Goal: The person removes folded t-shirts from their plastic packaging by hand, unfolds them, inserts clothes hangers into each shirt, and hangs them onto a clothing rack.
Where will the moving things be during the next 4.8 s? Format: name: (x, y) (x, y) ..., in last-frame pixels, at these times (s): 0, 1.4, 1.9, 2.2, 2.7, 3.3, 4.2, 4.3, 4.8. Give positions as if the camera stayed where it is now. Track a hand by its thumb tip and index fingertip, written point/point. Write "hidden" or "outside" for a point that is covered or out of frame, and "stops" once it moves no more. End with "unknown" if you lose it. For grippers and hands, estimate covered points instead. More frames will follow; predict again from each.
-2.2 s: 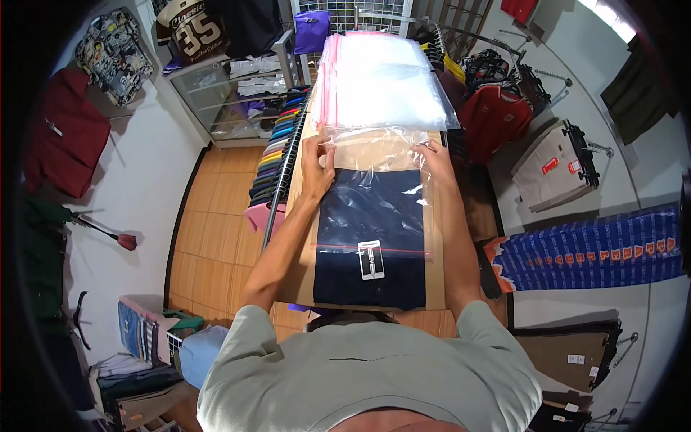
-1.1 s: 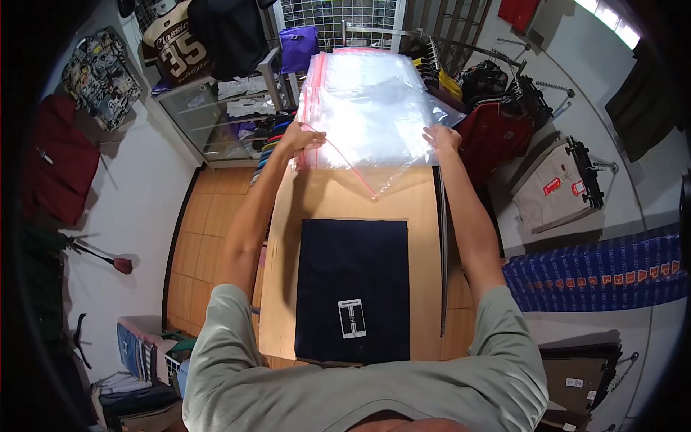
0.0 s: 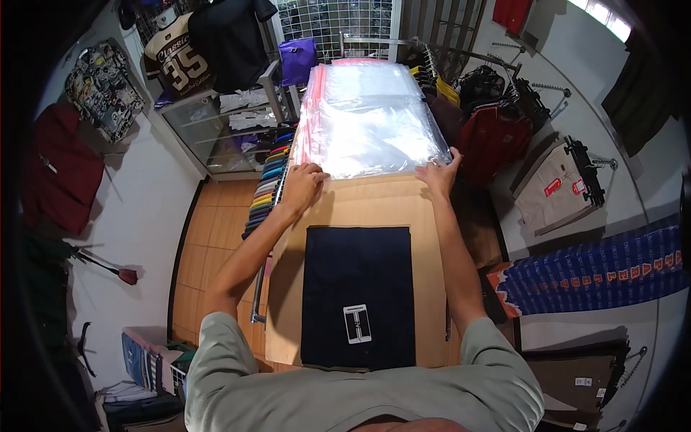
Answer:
navy t-shirt with tag: (358, 296) (360, 296) (359, 291) (361, 269) (355, 266) (362, 260) (370, 268) (370, 267) (365, 273)
left hand: (321, 180)/(327, 175) (318, 265)/(305, 240) (302, 315)/(287, 283) (302, 233)/(296, 215) (314, 251)/(290, 223) (303, 269)/(289, 241) (320, 216)/(321, 208) (319, 215)/(322, 209) (312, 228)/(315, 222)
right hand: (426, 164)/(443, 153) (397, 227)/(403, 221) (415, 232)/(421, 228) (434, 275)/(443, 268) (415, 269)/(429, 254) (420, 232)/(427, 227) (400, 226)/(417, 207) (401, 217)/(415, 198) (415, 233)/(411, 223)

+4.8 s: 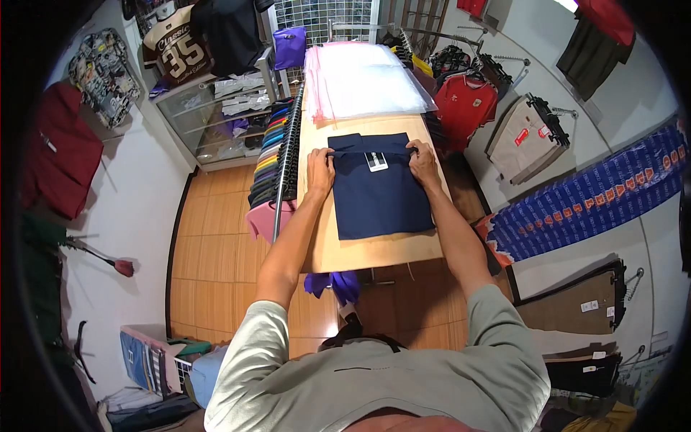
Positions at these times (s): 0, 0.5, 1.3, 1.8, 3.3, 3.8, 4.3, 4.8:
navy t-shirt with tag: (379, 188) (376, 185) (436, 334) (399, 430) (391, 277) (376, 219) stops
left hand: (329, 157)/(331, 152) (322, 240)/(314, 237) outside outside (272, 274)/(251, 267) (286, 150)/(269, 150) (310, 153)/(299, 156) (317, 155)/(307, 154)
right hand: (414, 154)/(410, 146) (439, 220)/(443, 216) (591, 361)/(588, 348) outside/(572, 431) (531, 235)/(540, 234) (479, 147)/(495, 156) (431, 146)/(445, 155) (420, 150)/(431, 151)

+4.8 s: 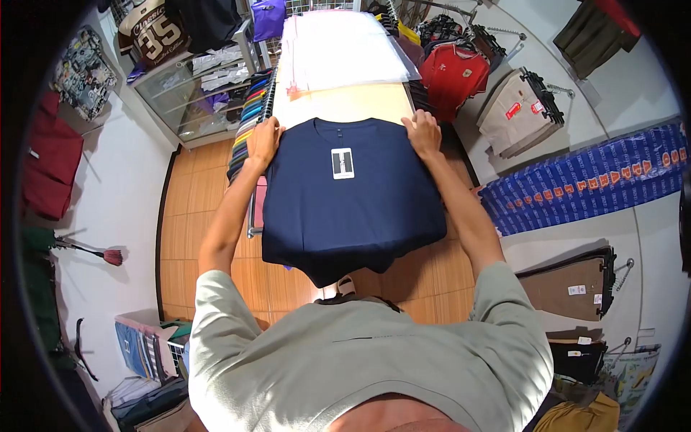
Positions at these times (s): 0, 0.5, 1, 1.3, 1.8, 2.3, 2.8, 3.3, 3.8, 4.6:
left hand: (289, 129)/(279, 128) (324, 141)/(302, 122) (263, 225)/(254, 215) (266, 247)/(256, 235) (258, 249)/(244, 244) (466, 278)/(462, 272) (633, 353)/(644, 339) (645, 245)/(651, 233) (591, 154)/(581, 142) (415, 107)/(406, 115)
right hand: (400, 121)/(412, 123) (361, 138)/(378, 119) (438, 209)/(440, 204) (438, 226)/(438, 227) (448, 233)/(445, 232) (461, 322)/(459, 325) (474, 321)/(471, 323) (485, 292)/(483, 294) (478, 247)/(475, 250) (434, 130)/(430, 135)

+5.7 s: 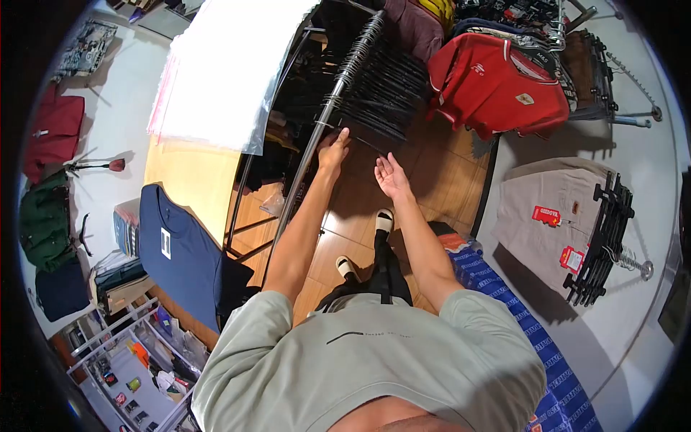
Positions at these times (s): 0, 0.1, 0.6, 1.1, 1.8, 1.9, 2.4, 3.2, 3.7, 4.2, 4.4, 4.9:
navy t-shirt with tag: (188, 257) (188, 257) (188, 257) (188, 257) (188, 257) (188, 257) (188, 257) (188, 257) (188, 257) (209, 236) (221, 231) (226, 223)
black M&S clothes hanger: (345, 132) (348, 141) (344, 219) (347, 287) (311, 334) (305, 345) (267, 357) (195, 333) (165, 312) (193, 243) (205, 231) (191, 206)
left hand: (348, 131)/(345, 131) (349, 138)/(345, 138) (352, 226)/(349, 221) (326, 293)/(316, 275) (303, 344)/(304, 335) (299, 350)/(300, 341) (261, 356)/(259, 347) (179, 319)/(179, 314) (148, 288)/(148, 283) (156, 203)/(153, 189) (165, 183)/(165, 170) (175, 169)/(179, 166)
right hand: (389, 153)/(383, 156) (391, 161)/(383, 163) (396, 238)/(387, 237) (394, 310)/(385, 310) (345, 345)/(353, 343) (324, 354)/(333, 351) (270, 362)/(273, 358) (201, 339)/(200, 337) (179, 317)/(174, 317) (204, 256)/(202, 254) (213, 245)/(215, 240) (196, 219)/(201, 211)

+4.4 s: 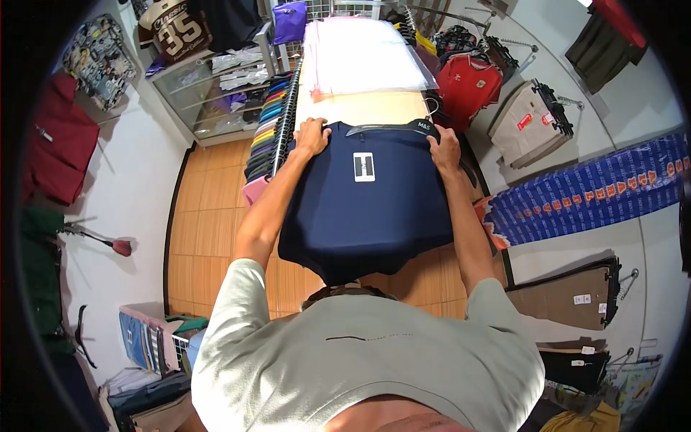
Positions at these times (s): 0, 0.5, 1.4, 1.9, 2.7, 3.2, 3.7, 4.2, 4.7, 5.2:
navy t-shirt with tag: (367, 199) (365, 197) (365, 196) (363, 199) (363, 197) (363, 196) (361, 198) (365, 197) (374, 241) (379, 357)
black M&S clothes hanger: (422, 126) (393, 123) (344, 130) (340, 130) (350, 118) (366, 116) (363, 117) (370, 108) (393, 162) (444, 393)
left hand: (328, 133)/(324, 125) (332, 126)/(331, 129) (333, 128)/(331, 126) (351, 142)/(345, 126) (362, 128)/(355, 114) (369, 121)/(356, 102) (322, 134)/(316, 129) (317, 137)/(309, 130) (291, 213)/(280, 189) (277, 404)/(256, 375)
right hand: (429, 136)/(437, 125) (399, 133)/(406, 122) (349, 140)/(352, 127) (404, 140)/(411, 134) (422, 152)/(427, 146) (421, 150)/(424, 141) (408, 137)/(408, 127) (421, 136)/(422, 126) (470, 202)/(475, 186) (520, 357)/(534, 342)

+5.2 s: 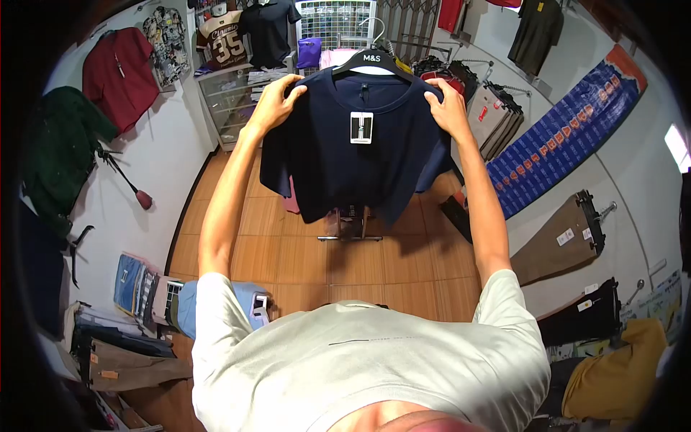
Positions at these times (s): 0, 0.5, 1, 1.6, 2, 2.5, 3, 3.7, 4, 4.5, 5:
navy t-shirt with tag: (358, 146) (364, 236) (326, 287) (286, 267) (278, 244) (266, 209) (257, 185) (244, 168) (262, 162) (279, 159) (282, 148)
black M&S clothes hanger: (371, 59) (362, 148) (317, 228) (282, 228) (274, 211) (260, 178) (259, 157) (263, 150) (276, 150) (296, 152) (297, 142)
left hand: (306, 88)/(302, 80) (296, 187)/(293, 175) (272, 262)/(270, 254) (245, 259)/(246, 255) (240, 240)/(241, 238) (230, 200)/(232, 200) (229, 179)/(231, 180) (239, 160)/(242, 159) (251, 160)/(254, 159) (266, 157)/(271, 154) (271, 151)/(276, 146)
right hand: (428, 94)/(429, 83) (420, 179)/(420, 164) (366, 243)/(365, 232) (322, 236)/(322, 229) (308, 215)/(308, 212) (292, 183)/(290, 181) (284, 160)/(284, 158) (257, 153)/(260, 157) (266, 153)/(267, 156) (290, 156)/(290, 158) (295, 145)/(296, 146)

